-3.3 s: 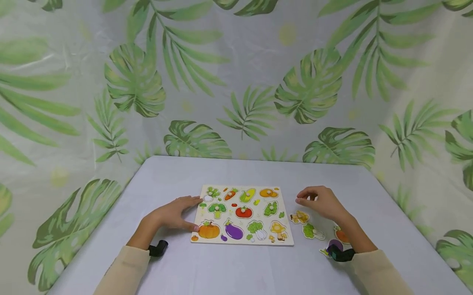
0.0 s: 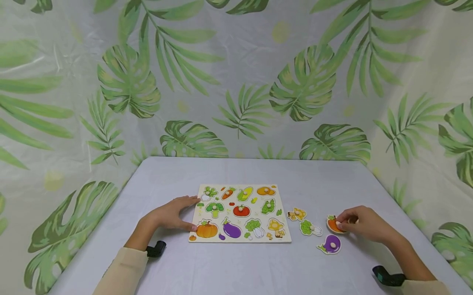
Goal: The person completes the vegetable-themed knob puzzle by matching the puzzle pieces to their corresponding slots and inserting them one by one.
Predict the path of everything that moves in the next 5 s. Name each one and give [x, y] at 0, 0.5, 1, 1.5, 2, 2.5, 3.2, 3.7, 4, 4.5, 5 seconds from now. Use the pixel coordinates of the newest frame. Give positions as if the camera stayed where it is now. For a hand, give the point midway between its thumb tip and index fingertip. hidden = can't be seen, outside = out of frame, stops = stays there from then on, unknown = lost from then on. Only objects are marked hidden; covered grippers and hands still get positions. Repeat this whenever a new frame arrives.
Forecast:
orange pumpkin puzzle piece: [337, 225] [323, 217] [306, 211] [292, 206] [275, 205] [259, 206] [233, 215] [220, 222] [214, 225] [211, 228] [208, 229]
right hand: [338, 224] [323, 217] [307, 210] [293, 205] [277, 204] [260, 206] [235, 215] [222, 221] [217, 224] [214, 227] [211, 228]

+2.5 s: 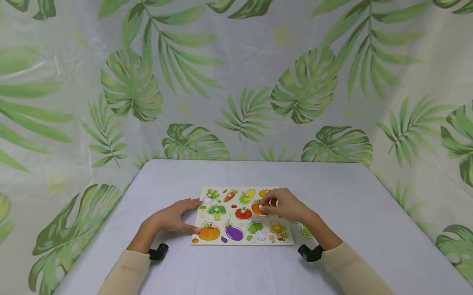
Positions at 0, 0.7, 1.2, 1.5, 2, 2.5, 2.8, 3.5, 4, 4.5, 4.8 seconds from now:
orange pumpkin puzzle piece: [261, 208] [235, 217] [222, 224] [216, 227] [213, 230] [210, 232] stops
right hand: [262, 208] [237, 217] [224, 223] [219, 226] [216, 229] [213, 230] [211, 231] [210, 232] [210, 232] [214, 231] [220, 226]

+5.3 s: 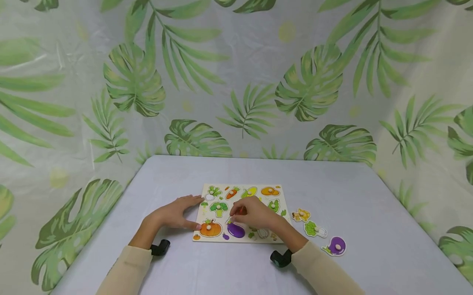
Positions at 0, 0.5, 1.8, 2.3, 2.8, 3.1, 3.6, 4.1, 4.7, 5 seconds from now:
purple eggplant puzzle piece: [336, 247] [336, 247] [336, 247] [336, 247] [336, 247] [336, 247] [336, 248] [336, 248] [327, 238] [323, 236]
right hand: [235, 217] [252, 214] [311, 213] [326, 225] [330, 234] [332, 238] [339, 244] [339, 245] [330, 236] [325, 235]

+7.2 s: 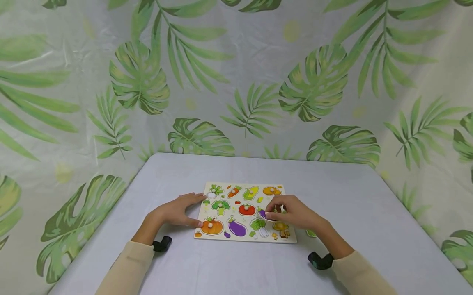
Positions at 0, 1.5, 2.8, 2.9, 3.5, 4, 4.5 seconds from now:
purple eggplant puzzle piece: [266, 214] [238, 224] [237, 227] stops
right hand: [269, 214] [238, 224] [237, 227] [237, 227] [254, 215] [276, 207] [290, 208]

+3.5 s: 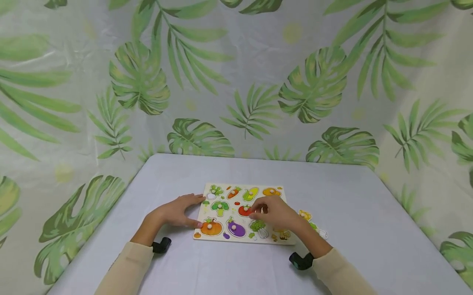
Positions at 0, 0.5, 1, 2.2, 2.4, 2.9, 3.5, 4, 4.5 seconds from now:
green and white cabbage puzzle piece: [319, 230] [319, 230] [319, 230] [319, 230] [319, 230] [316, 232] [315, 231] [314, 227] [312, 220]
right hand: [253, 216] [275, 208] [289, 209] [313, 221] [314, 224] [317, 231] [317, 231] [316, 228] [314, 220]

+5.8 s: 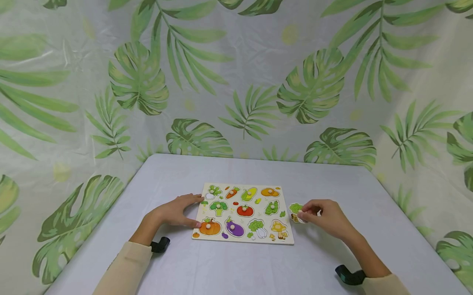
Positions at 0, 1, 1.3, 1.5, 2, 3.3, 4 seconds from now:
green and white cabbage puzzle piece: [300, 212] [282, 214] [275, 216] [272, 218] [263, 223] [258, 228] [258, 228]
right hand: [302, 214] [285, 215] [279, 218] [275, 219] [266, 223] [262, 229] [262, 228]

